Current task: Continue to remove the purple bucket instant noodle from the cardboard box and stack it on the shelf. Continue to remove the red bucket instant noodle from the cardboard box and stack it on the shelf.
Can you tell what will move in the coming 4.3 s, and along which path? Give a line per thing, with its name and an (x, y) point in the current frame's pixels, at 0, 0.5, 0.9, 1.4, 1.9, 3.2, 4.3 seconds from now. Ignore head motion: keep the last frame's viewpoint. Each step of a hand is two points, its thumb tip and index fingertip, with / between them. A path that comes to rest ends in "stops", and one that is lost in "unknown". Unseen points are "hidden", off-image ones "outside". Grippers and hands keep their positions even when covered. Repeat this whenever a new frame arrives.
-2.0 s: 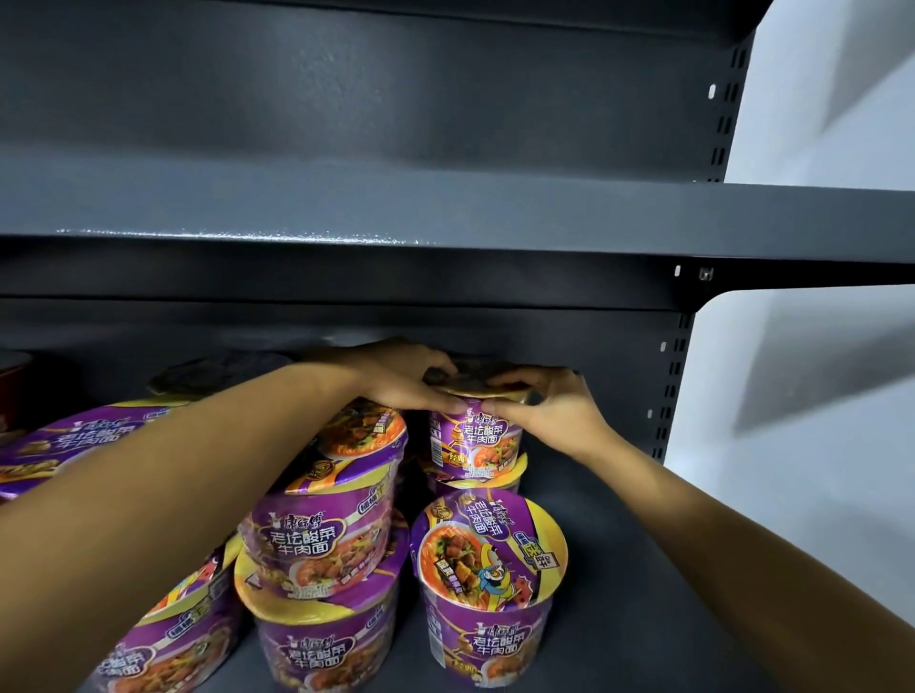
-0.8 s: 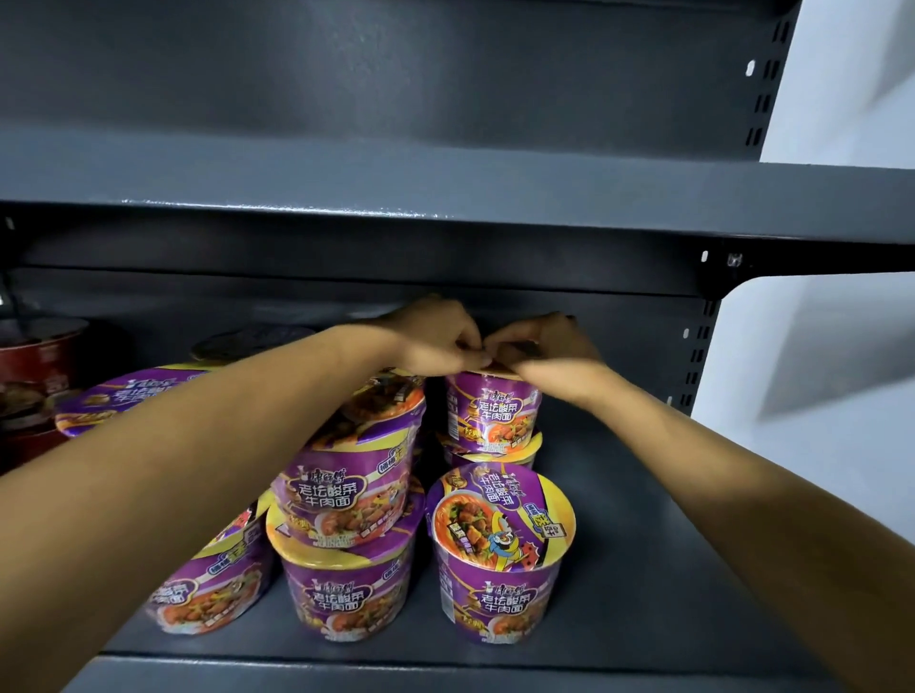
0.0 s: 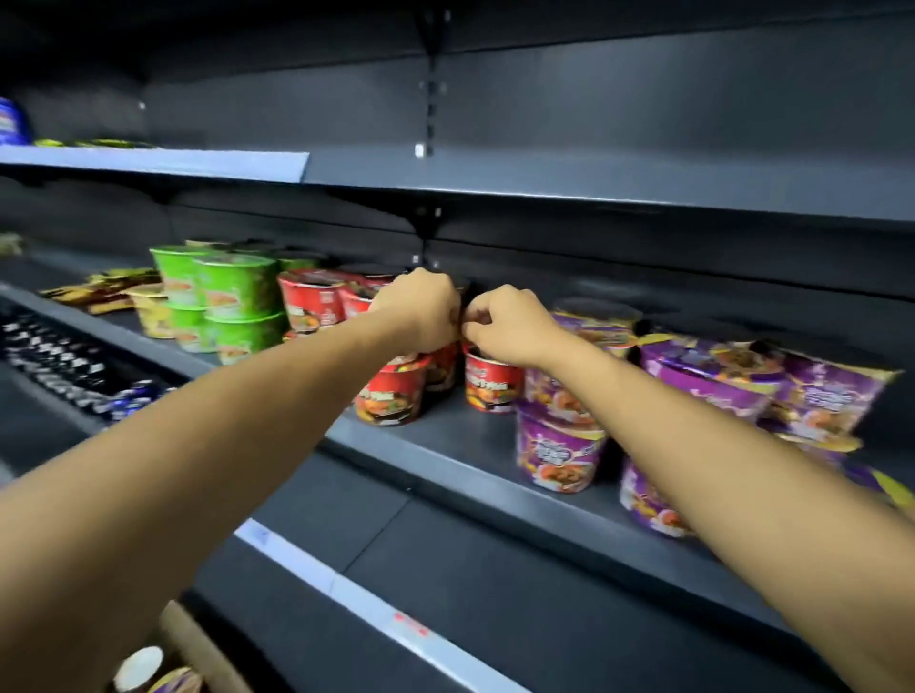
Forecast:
red instant noodle bucket: hidden outside outside outside outside outside (110, 548)
left hand: (453, 326)/(442, 327) (141, 431)/(117, 436) (11, 484)/outside (33, 565)/(19, 577) outside outside (118, 510)/(107, 515)
right hand: (468, 326)/(464, 334) (131, 445)/(148, 454) (15, 487)/(13, 501) (32, 577)/(20, 581) outside outside (133, 509)/(138, 519)

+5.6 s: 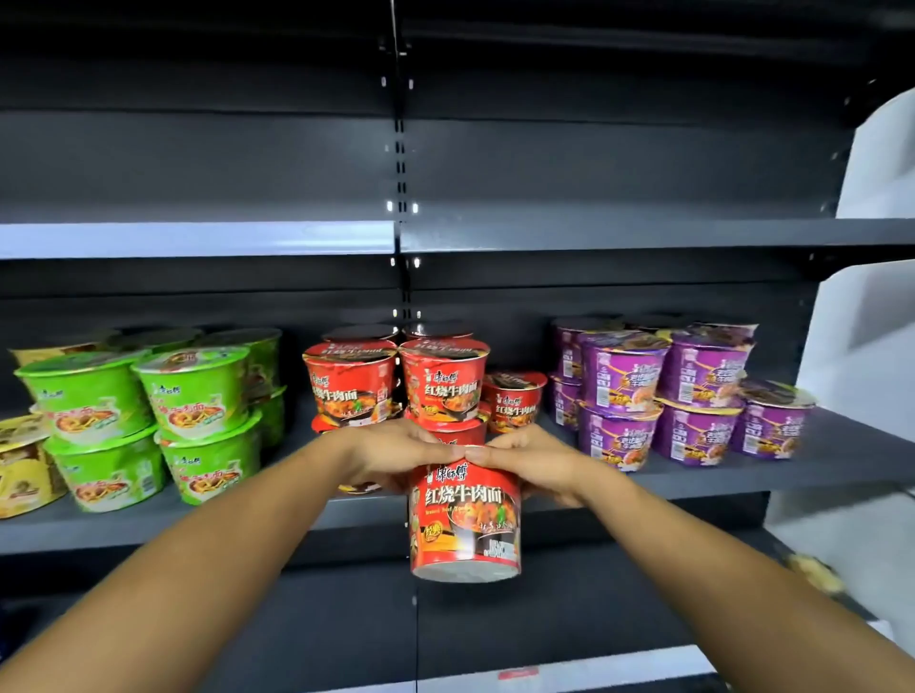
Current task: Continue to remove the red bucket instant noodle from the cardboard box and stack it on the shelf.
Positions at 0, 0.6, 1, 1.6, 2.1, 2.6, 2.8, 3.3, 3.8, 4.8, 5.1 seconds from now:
red instant noodle bucket: (466, 517) (556, 442) (539, 452) (536, 450) (531, 446) (529, 444) (530, 445) (531, 443) (529, 428) stops
left hand: (469, 454)/(459, 471) (556, 401)/(559, 400) (534, 419)/(534, 410) (538, 421)/(538, 410) (530, 426)/(533, 412) (516, 422)/(531, 406) (522, 424)/(532, 407) (533, 424)/(530, 410) (497, 451)/(483, 449) outside outside
right hand: (461, 457)/(464, 469) (567, 419)/(552, 402) (543, 434)/(530, 404) (543, 435)/(529, 405) (539, 438)/(529, 398) (542, 438)/(529, 399) (547, 434)/(527, 398) (557, 431)/(528, 402) (511, 461)/(509, 462) outside outside

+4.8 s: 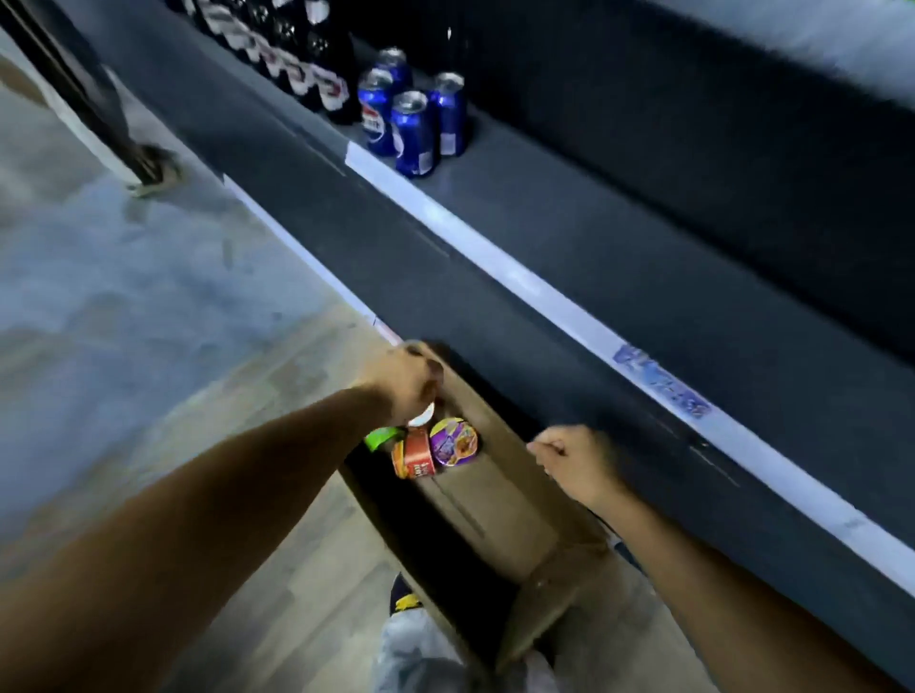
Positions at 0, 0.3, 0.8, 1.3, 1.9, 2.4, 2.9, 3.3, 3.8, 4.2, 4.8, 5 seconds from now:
red instant noodle bucket: (413, 456) (413, 456) (413, 456) (416, 455) (427, 453) (451, 431) (551, 472) (881, 642) hidden hidden hidden hidden
left hand: (437, 381)/(432, 381) (388, 459)/(388, 451) (408, 477)/(395, 458) (415, 460)/(392, 448) (418, 454)/(416, 460) (462, 423)/(439, 423) (588, 456)/(564, 428) unknown
right hand: (531, 444)/(540, 463) (471, 497)/(474, 492) (438, 479)/(447, 467) (428, 470)/(425, 464) (445, 441)/(444, 437) (478, 416)/(477, 410) (596, 437)/(587, 433) (884, 510)/(852, 499) unknown

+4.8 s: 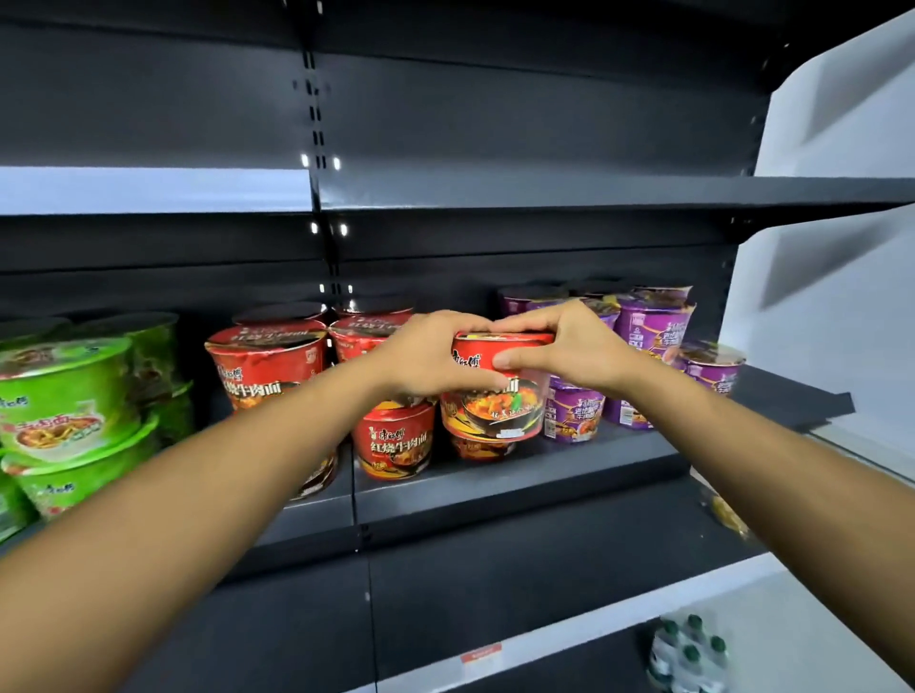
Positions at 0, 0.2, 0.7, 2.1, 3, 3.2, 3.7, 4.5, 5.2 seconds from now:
red instant noodle bucket: (495, 387) (497, 352) (483, 331) (460, 328) stops
left hand: (511, 381)/(509, 332) (510, 346)/(509, 309) (493, 314)/(476, 302) (440, 310)/(431, 303) (433, 312)/(426, 300) (435, 310)/(424, 302) (444, 309)/(429, 305) (396, 292)/(397, 291) (298, 387)/(299, 389)
right hand: (493, 361)/(482, 325) (494, 327)/(485, 296) (490, 307)/(465, 292) (470, 327)/(466, 321) (464, 316)/(455, 299) (465, 314)/(455, 297) (468, 315)/(457, 300) (402, 292)/(395, 288) (310, 375)/(302, 381)

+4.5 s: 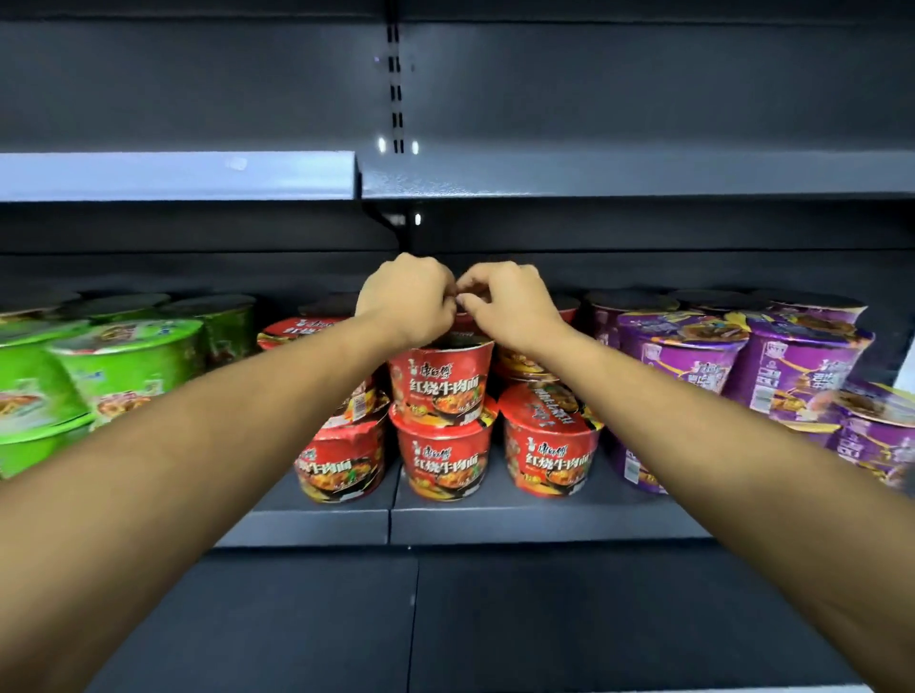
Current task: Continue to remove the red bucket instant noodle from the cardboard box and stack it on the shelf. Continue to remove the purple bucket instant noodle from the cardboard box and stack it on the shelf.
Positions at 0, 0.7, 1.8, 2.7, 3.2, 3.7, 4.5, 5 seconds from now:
left hand: (452, 294)/(456, 293) (334, 393)/(337, 394) (36, 678)/(35, 683) outside outside outside outside outside
right hand: (460, 295)/(454, 290) (346, 382)/(340, 386) (25, 671)/(47, 684) outside outside outside outside outside

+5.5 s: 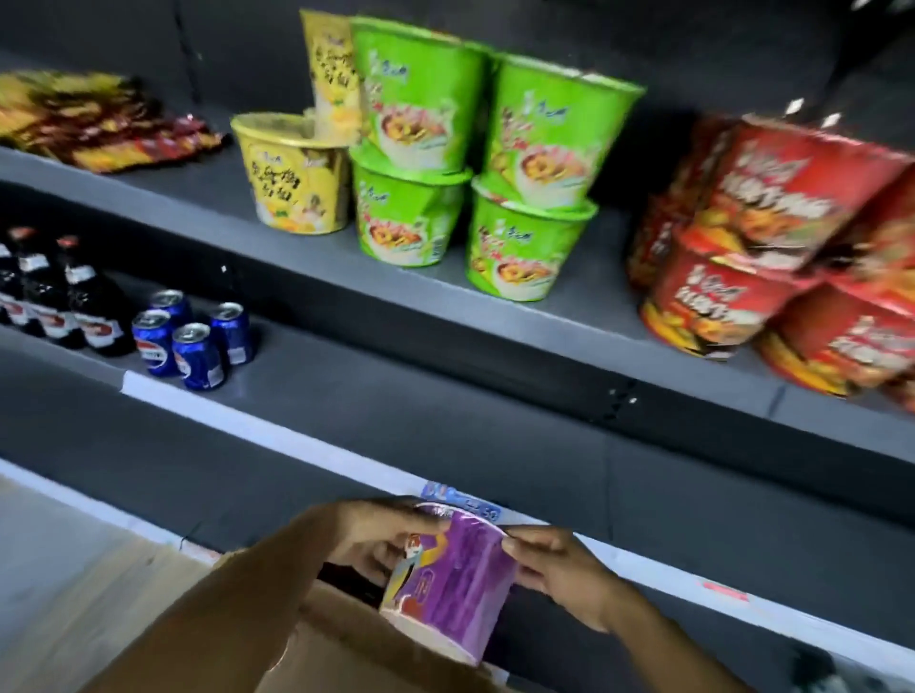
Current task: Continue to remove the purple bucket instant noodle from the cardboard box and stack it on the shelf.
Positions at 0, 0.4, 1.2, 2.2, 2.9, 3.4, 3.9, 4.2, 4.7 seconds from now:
purple instant noodle bucket: (450, 582) (761, 596) outside outside outside outside outside outside outside
left hand: (444, 517)/(435, 511) (812, 526)/(747, 533) outside outside outside outside outside outside outside
right hand: (503, 552)/(484, 550) (879, 591)/(826, 575) outside unknown

